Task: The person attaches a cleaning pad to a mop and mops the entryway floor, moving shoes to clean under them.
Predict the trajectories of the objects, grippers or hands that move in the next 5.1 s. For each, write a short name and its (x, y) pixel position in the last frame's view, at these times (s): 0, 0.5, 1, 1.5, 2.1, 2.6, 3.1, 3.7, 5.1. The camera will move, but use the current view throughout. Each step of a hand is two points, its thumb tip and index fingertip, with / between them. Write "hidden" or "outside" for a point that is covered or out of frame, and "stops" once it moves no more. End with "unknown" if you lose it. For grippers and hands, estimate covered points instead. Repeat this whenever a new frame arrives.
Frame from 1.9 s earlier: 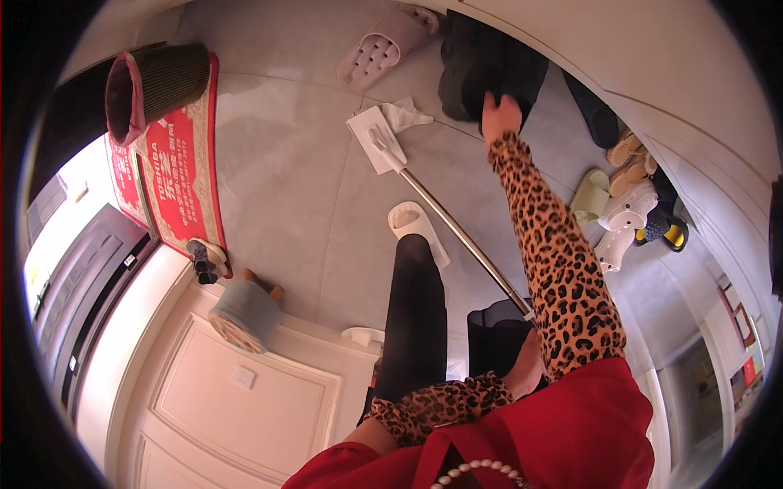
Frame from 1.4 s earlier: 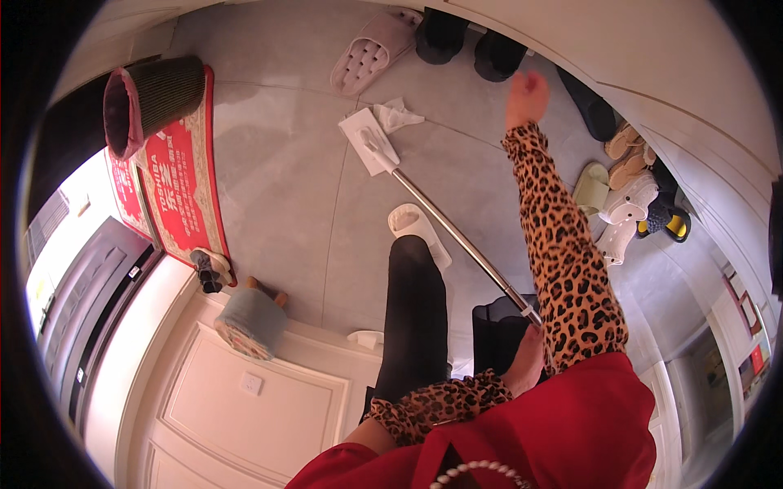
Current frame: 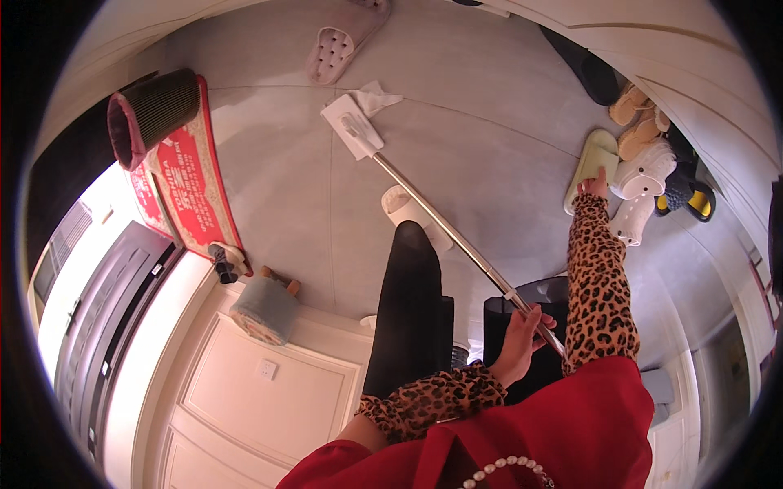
flat mop with metal handle: (438, 219) (435, 229) (470, 243) (466, 236) (505, 278) (510, 283) (485, 274) (476, 250) (504, 261)
green slipper: (593, 167) (409, 66) (375, 39) stops
plain black slipper: (584, 67) (584, 67) (585, 56) (478, 80) (504, 75) stops
white clog: (644, 170) (644, 170) (644, 170) (644, 170) (644, 170) (644, 170) (633, 193) (409, 107) (240, 59)
left hand: (538, 310)/(540, 312) (531, 319)/(537, 310) (551, 337)/(549, 340) (548, 340)/(552, 339) (556, 336)/(556, 338) (556, 336)/(558, 336) (549, 332)/(550, 334) (572, 347)/(574, 348) (556, 318)/(556, 319)
right hand: (604, 169)/(595, 170) (409, 41)/(398, 50) (574, 44)/(574, 49) (470, 76)/(462, 84) (644, 189)/(644, 191) (638, 210)/(638, 216) (617, 200)/(611, 198) (443, 112)/(446, 120) (624, 236)/(631, 236)

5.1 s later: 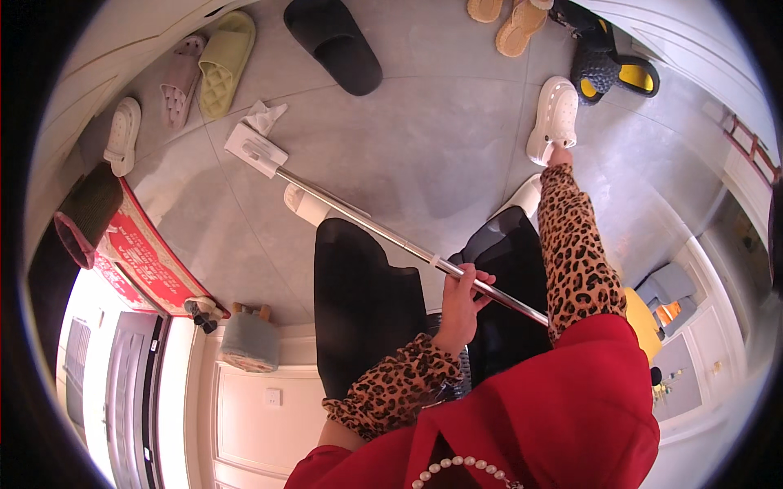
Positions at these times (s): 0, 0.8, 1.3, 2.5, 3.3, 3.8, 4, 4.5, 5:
flat mop with metal handle: (385, 232) (394, 229) (248, 155) (303, 248) (274, 291) (270, 272) (317, 277) (297, 284) (429, 275)
white cleaning wipe: (264, 116) (264, 116) (264, 116) (264, 116) (264, 116) (264, 116) (264, 116) (264, 116) (319, 121)
green slipper: (224, 65) (224, 65) (224, 65) (224, 65) (224, 65) (224, 65) (224, 65) (224, 65) (245, 111)
white clog: (553, 120) (165, 194) (93, 237) (108, 237) (132, 239) (119, 194) (125, 182) stops
left hand: (469, 271)/(473, 271) (480, 269)/(484, 265) (487, 259)/(485, 244) (384, 268)/(393, 274) (317, 285)/(325, 292) (297, 266)/(304, 276) (362, 290)/(369, 300) (331, 266)/(333, 276) (466, 286)/(461, 288)
right hand: (546, 149)/(556, 145) (211, 155)/(214, 157) (180, 222)/(182, 225) (509, 340)/(515, 311) (486, 378)/(497, 358) (444, 390)/(457, 375) (503, 404)/(515, 386) (466, 420)/(466, 411) (548, 408)/(551, 396)

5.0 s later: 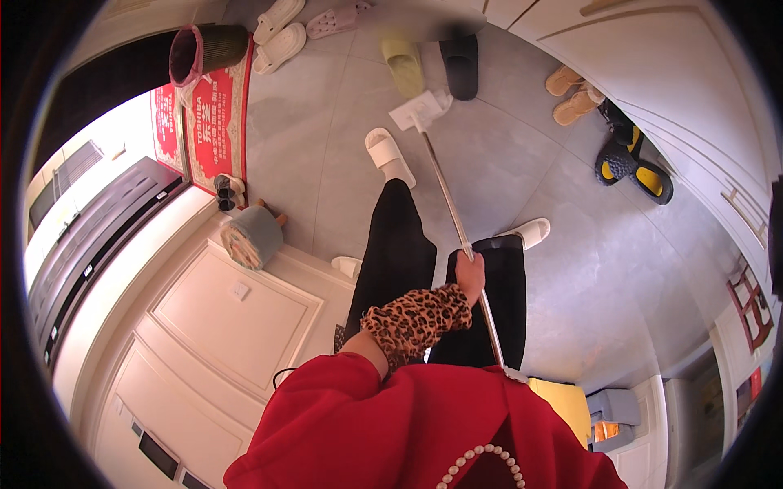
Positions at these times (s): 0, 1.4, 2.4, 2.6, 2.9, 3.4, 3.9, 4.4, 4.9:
flat mop with metal handle: (460, 227) (524, 215) (564, 255) (566, 271) (552, 280) (557, 252) (580, 285) (525, 236) (592, 304)
white cleaning wipe: (438, 103) (549, 80) (591, 146) (594, 175) (561, 159) (529, 139) (555, 188) (459, 118) (596, 221)
green slipper: (403, 65) (429, 89) stops
left hand: (478, 255)/(473, 258) (520, 228)/(511, 218) (541, 262)/(536, 266) (541, 286)/(537, 286) (553, 289)/(542, 283) (541, 240)/(539, 246) (591, 301)/(582, 293) (559, 252)/(547, 245) (574, 330)/(576, 319)
right hand: (495, 385)/(501, 379) (486, 360)/(484, 361) (538, 389)/(532, 387) (532, 399)/(526, 397) (540, 389)/(544, 386) (577, 365)/(577, 365) (601, 379)/(604, 374) (567, 332)/(572, 331) (587, 404)/(589, 404)

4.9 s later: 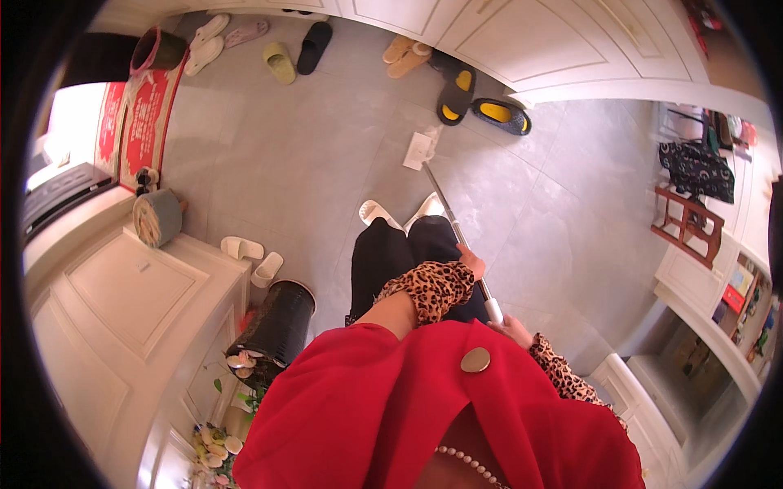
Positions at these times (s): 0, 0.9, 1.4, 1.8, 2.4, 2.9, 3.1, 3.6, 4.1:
flat mop with metal handle: (455, 225) (483, 212) (545, 208) (558, 195) (485, 235) (461, 231) (479, 216) (501, 203) (511, 179)
white cleaning wipe: (429, 144) (473, 132) (551, 143) (543, 125) (456, 172) (430, 169) (450, 152) (482, 133) (514, 112)
black and yellow slipper: (456, 95) (469, 87) (446, 74) stops
black and yellow slipper: (500, 116) (500, 116) (500, 116) (487, 112) (434, 135) (432, 138) (451, 120) (468, 101) (470, 92)
left hand: (460, 276)/(459, 264) (487, 259)/(484, 253) (551, 247)/(540, 236) (570, 226)/(560, 223) (511, 260)/(502, 264) (482, 255)/(465, 254) (494, 245)/(480, 241) (508, 245)/(506, 238) (505, 211)/(503, 202)
right hand: (489, 323)/(496, 327) (510, 306)/(517, 306) (550, 296)/(556, 295) (594, 283)/(597, 264) (559, 314)/(557, 291) (522, 312)/(522, 300) (535, 307)/(537, 289) (543, 297)/(551, 276) (531, 270)/(529, 255)

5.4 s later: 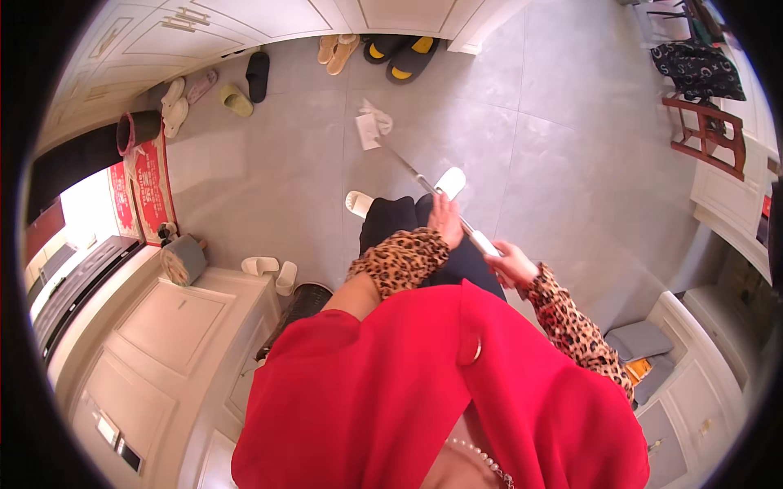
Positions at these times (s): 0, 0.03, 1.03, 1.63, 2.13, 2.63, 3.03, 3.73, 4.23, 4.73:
flat mop with metal handle: (428, 187) (435, 186) (513, 168) (454, 174) (473, 143) (487, 119) (507, 127) (516, 120) (473, 176) (521, 127)
white cleaning wipe: (379, 119) (387, 116) (520, 100) hidden hidden (488, 199) (506, 211) stops
left hand: (455, 221)/(452, 199) (464, 224)/(462, 201) (359, 203)/(354, 191) (500, 229)/(501, 218) (484, 102)/(476, 91) (531, 70)/(523, 62) (568, 88)/(559, 79) (570, 96)/(564, 84) (578, 150)/(572, 136) (577, 109)/(572, 96)
right hand: (486, 259)/(484, 252) (496, 263)/(493, 254) (509, 234)/(503, 245) (466, 213)/(455, 214) (398, 225)/(410, 204) (435, 324)/(444, 310) (484, 182)/(497, 170) (500, 270)/(509, 256) (565, 201)/(592, 182) (454, 368)/(466, 375)

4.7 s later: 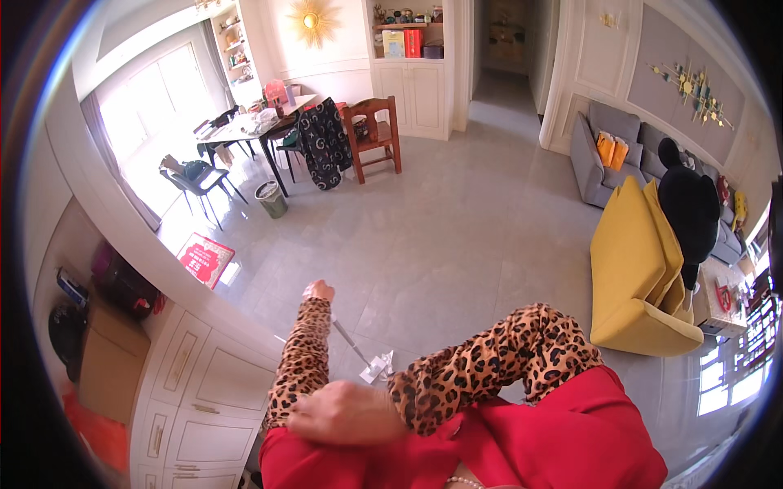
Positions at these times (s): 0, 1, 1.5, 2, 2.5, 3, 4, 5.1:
left hand: (329, 290)/(323, 290) (331, 278)/(326, 279) (373, 278)/(370, 279) (333, 285)/(327, 288) (325, 285)/(319, 289) (324, 278)/(320, 281) (349, 281)/(344, 283) (367, 281)/(365, 282)
right hand: (316, 430)/(316, 425) (298, 371)/(295, 361) (258, 410)/(258, 408) (344, 423)/(321, 411) (348, 387)/(339, 376) (358, 428)/(355, 424) (310, 431)/(311, 422) (278, 473)/(266, 475)

